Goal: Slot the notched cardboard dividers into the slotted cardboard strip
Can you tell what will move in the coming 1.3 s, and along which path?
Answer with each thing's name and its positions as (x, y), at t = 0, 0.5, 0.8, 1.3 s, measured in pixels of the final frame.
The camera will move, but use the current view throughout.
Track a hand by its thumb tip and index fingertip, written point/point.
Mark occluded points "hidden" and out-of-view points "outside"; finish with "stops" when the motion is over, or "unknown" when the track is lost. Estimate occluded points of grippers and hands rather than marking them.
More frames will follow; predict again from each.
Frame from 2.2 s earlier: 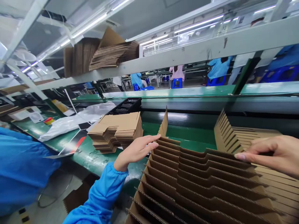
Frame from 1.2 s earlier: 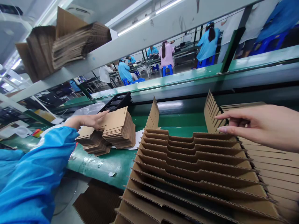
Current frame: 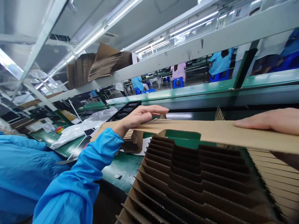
notched cardboard divider: (187, 127) (189, 117) (187, 122) (179, 127)
left hand: (156, 118)/(167, 114) (154, 125)/(153, 125) (154, 130)/(153, 131) (154, 134)/(152, 134)

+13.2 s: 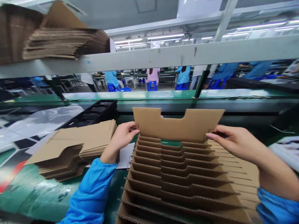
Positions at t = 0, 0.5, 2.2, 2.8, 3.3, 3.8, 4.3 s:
notched cardboard divider: (173, 128) (168, 136) (171, 144) stops
notched cardboard divider: (77, 138) (77, 138) (77, 138) (77, 138) (77, 138) (78, 139) (81, 133)
left hand: (139, 131)/(140, 130) (139, 128)/(135, 115) (148, 136)/(148, 132) (139, 143)/(142, 133) (111, 137)/(110, 122) (77, 146)/(92, 129) (77, 139)/(87, 123)
right hand: (205, 135)/(207, 137) (206, 137)/(217, 143) (201, 140)/(206, 147) (198, 142)/(201, 148) (198, 143)/(196, 144) (198, 143)/(196, 142) (200, 145)/(197, 141)

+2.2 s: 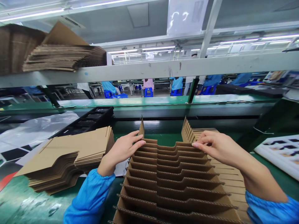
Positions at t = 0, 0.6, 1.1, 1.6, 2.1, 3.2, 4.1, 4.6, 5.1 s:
notched cardboard divider: (72, 146) (72, 146) (72, 146) (73, 146) (76, 140) (187, 128) (168, 126) (162, 132) (166, 135)
left hand: (143, 141)/(144, 137) (135, 148)/(138, 138) (108, 142)/(106, 128) (73, 154)/(88, 135) (73, 146)/(83, 130) (115, 121)/(135, 127) (136, 129)/(137, 126) (137, 134)/(135, 131) (137, 132)/(130, 117)
right hand: (193, 143)/(199, 150) (191, 145)/(195, 151) (191, 146)/(190, 147) (191, 146)/(189, 146) (193, 148)/(190, 145) (219, 134)/(220, 130) (199, 132)/(199, 133) (195, 139)/(198, 142) (198, 137)/(198, 134)

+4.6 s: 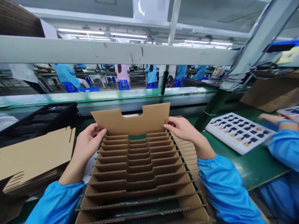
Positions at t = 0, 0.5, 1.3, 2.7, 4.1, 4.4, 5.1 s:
notched cardboard divider: (133, 123) (135, 126) (136, 135) stops
notched cardboard divider: (28, 159) (28, 159) (28, 159) outside (138, 115) stops
left hand: (105, 130)/(103, 127) (105, 127)/(93, 111) (107, 128)/(113, 128) (47, 141)/(40, 127) (104, 123)/(105, 122) (104, 125)/(105, 121) (107, 125)/(109, 121)
right hand: (163, 125)/(166, 128) (165, 123)/(166, 120) (163, 128)/(163, 130) (164, 130)/(162, 125) (165, 118)/(166, 116) (163, 121)/(166, 121) (164, 119)/(166, 120)

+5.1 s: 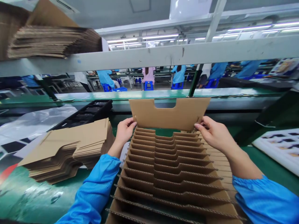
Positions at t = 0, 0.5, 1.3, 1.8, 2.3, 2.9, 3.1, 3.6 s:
notched cardboard divider: (165, 117) (160, 124) (163, 134) stops
notched cardboard divider: (70, 138) (70, 138) (70, 138) (70, 138) (69, 141) (81, 128) (138, 142) (173, 121)
left hand: (136, 122)/(137, 120) (135, 126)/(136, 124) (138, 124)/(139, 130) (134, 129)/(132, 122) (72, 147)/(77, 128) (86, 132)/(91, 113) (127, 155)/(142, 128) (118, 121)/(130, 120)
right hand: (194, 124)/(196, 126) (193, 130)/(197, 132) (191, 132)/(187, 130) (190, 132)/(186, 130) (188, 132)/(185, 131) (193, 128)/(192, 115) (191, 137)/(183, 122) (201, 127)/(202, 126)

